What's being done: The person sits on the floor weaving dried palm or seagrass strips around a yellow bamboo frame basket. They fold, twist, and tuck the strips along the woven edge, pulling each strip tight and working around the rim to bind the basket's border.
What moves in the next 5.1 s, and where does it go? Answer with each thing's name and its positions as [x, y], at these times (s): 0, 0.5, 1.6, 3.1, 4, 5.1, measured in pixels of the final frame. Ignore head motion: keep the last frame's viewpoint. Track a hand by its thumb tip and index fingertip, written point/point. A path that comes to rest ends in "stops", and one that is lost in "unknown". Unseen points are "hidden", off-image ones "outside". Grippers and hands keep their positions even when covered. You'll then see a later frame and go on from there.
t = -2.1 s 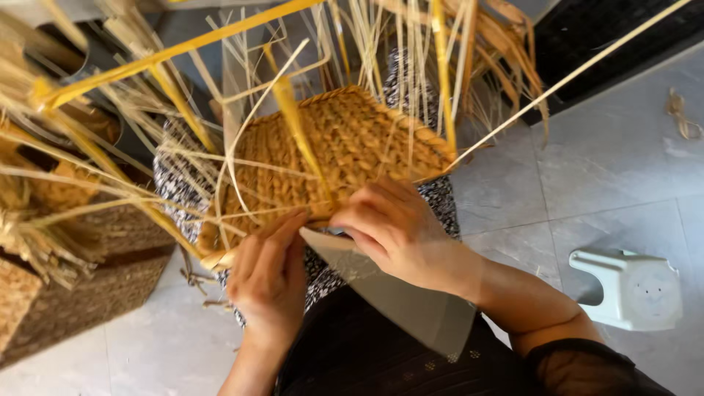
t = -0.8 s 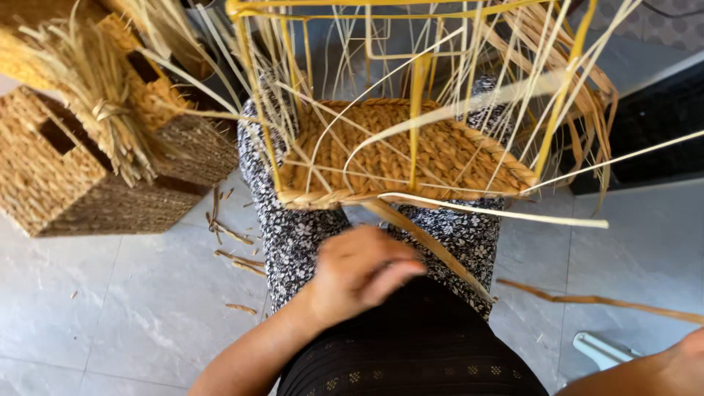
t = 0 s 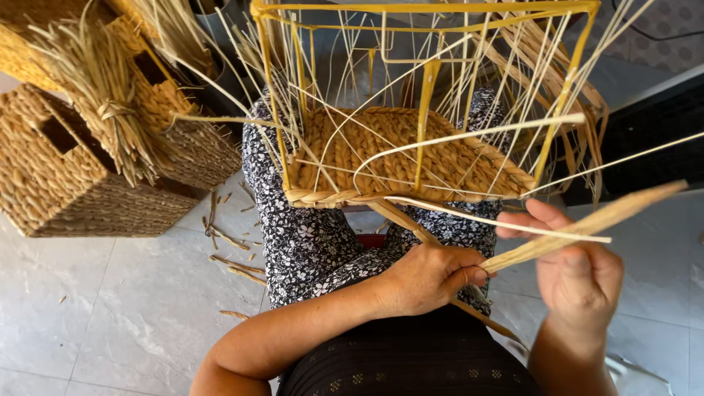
dried seagrass strip: [577, 229] [501, 225] [463, 241] [486, 231] [518, 277] [493, 319]
left hand: [486, 279]/[484, 276] [387, 217]/[385, 196] [372, 235]/[373, 227] [392, 222]/[389, 201] [383, 226]/[382, 213] [372, 234]/[386, 221]
right hand: [578, 255]/[554, 232] [528, 240]/[517, 221] [398, 229]/[403, 207] [473, 225]/[469, 214] [501, 142]/[506, 151] [383, 204]/[385, 200]

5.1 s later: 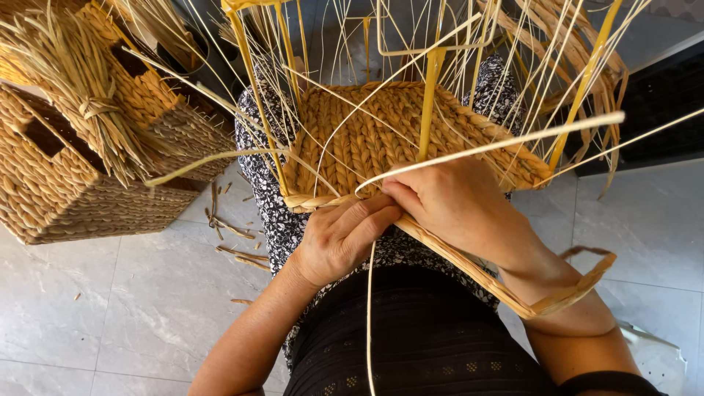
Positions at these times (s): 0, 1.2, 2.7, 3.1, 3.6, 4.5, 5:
dried seagrass strip: [517, 308] [456, 258] [533, 120] outside [473, 52] [358, 75] [349, 130]
left hand: [381, 223]/[396, 208] [394, 200]/[400, 183] [424, 201]/[413, 191] [414, 187]/[400, 191] [405, 178]/[400, 172] [407, 228]/[371, 209] [408, 193]/[410, 161]
right hand: [390, 189]/[393, 184] [451, 198]/[465, 185] [449, 187]/[452, 173] [419, 172]/[430, 160] [438, 184]/[434, 159] [432, 172]/[441, 164] [457, 188]/[459, 181]

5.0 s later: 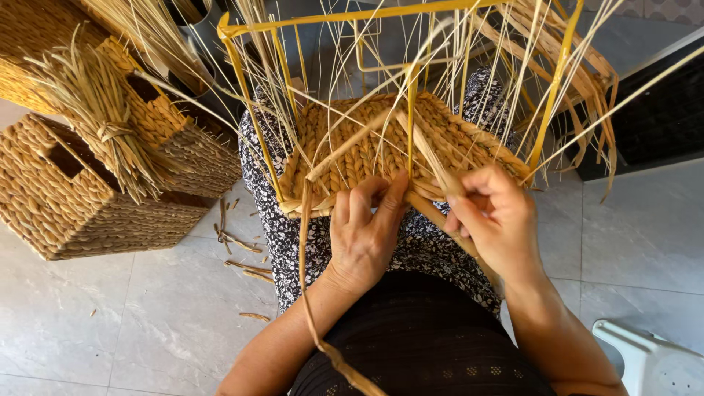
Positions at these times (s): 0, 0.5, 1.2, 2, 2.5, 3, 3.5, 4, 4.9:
dried seagrass strip: [347, 143] [372, 145] [538, 226] [582, 191] [522, 200] [492, 280] [506, 273] [494, 270] [486, 289]
left hand: [404, 201]/[403, 170] [401, 205]/[400, 171] [402, 196]/[398, 160] [382, 187]/[381, 155] [404, 211]/[429, 171] [424, 190]/[419, 183] [427, 196]/[424, 187] [425, 201]/[427, 190] [431, 187]/[423, 187]
right hand: [452, 194]/[453, 188] [466, 203]/[454, 193] [582, 225]/[566, 213] [696, 194]/[665, 183] [495, 243]/[489, 228] [472, 209]/[471, 198] [437, 189]/[437, 180] [440, 188]/[441, 172] [509, 203]/[468, 200]

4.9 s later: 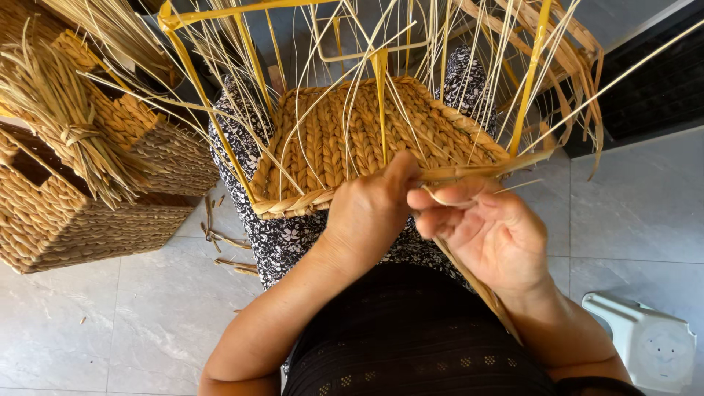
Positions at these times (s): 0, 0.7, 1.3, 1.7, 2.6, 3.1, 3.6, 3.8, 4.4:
dried seagrass strip: [473, 280] [469, 266] [463, 257] [462, 218] [507, 221] [518, 223] [494, 187] [484, 198] [500, 187]
left hand: [414, 177]/[406, 177] [427, 202]/[429, 186] [411, 180]/[403, 178] [405, 184]/[405, 176] [419, 203]/[421, 192] [413, 192]/[416, 179] [427, 183]/[426, 180] [430, 182]/[428, 181] [415, 208]/[404, 182]
right hand: [493, 192]/[450, 190] [455, 212]/[466, 187] [464, 212]/[480, 195] [434, 216]/[437, 199] [421, 197]/[424, 171] [516, 193]/[502, 186] [553, 211]/[533, 207] [490, 212]/[499, 178] [476, 184]/[502, 177]

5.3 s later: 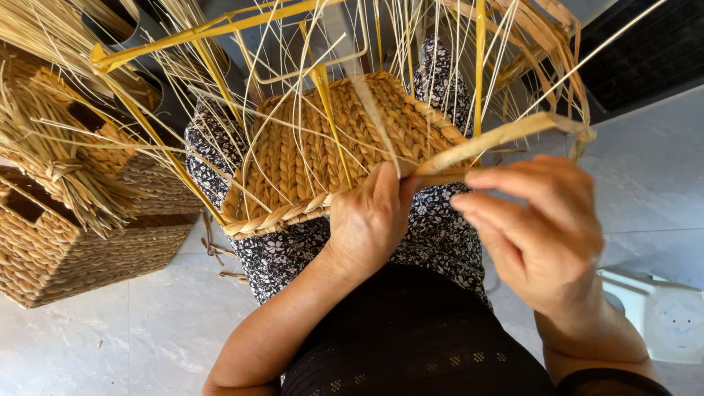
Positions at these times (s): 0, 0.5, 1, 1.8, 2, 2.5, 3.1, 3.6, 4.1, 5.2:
dried seagrass strip: [445, 178] [467, 234] [467, 227] [485, 257] [480, 248] [481, 249] [501, 198] [532, 188] [522, 209] [486, 189]
left hand: [419, 176]/[406, 176] [410, 189]/[413, 181] [416, 184]/[414, 172] [428, 185]/[437, 169] [422, 180]/[428, 170] [432, 198]/[417, 177] [434, 192]/[433, 171] [422, 183]/[422, 177] [419, 196]/[436, 179] [440, 181]/[457, 166]
right hand: [462, 207]/[464, 194] [435, 190]/[436, 176] [456, 157]/[459, 155] [459, 187]/[471, 158] [463, 185]/[482, 171] [462, 168]/[485, 162] [477, 201]/[483, 183] [453, 179]/[445, 162] [436, 167]/[442, 164] [466, 184]/[480, 161]

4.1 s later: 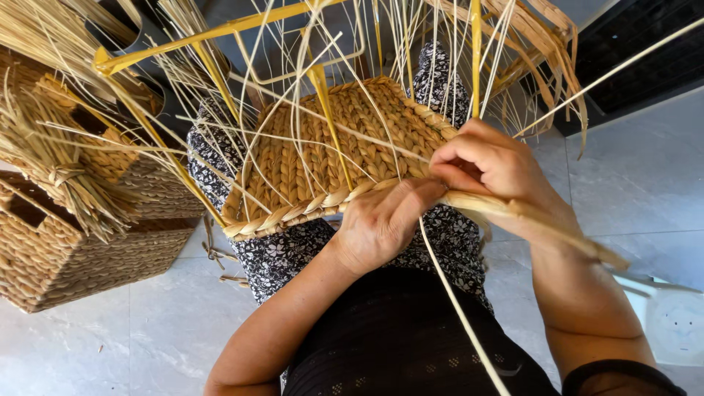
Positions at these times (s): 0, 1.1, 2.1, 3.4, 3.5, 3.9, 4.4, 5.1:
dried seagrass strip: [523, 211] [486, 192] [502, 161] [509, 210] [507, 217] [500, 233] [505, 201] [509, 185]
left hand: [420, 199]/[437, 182] [441, 184]/[457, 168] [441, 176]/[446, 167] [444, 169]/[432, 160] [436, 167]/[426, 158] [450, 166]/[441, 160] [455, 155]/[454, 153] [457, 166]/[454, 155]
right hand: [436, 170]/[443, 167] [466, 187]/[479, 164] [472, 166]/[469, 164] [502, 150]/[498, 132] [500, 145]/[498, 131] [474, 167]/[464, 162] [490, 167]/[487, 155] [510, 187]/[507, 175]

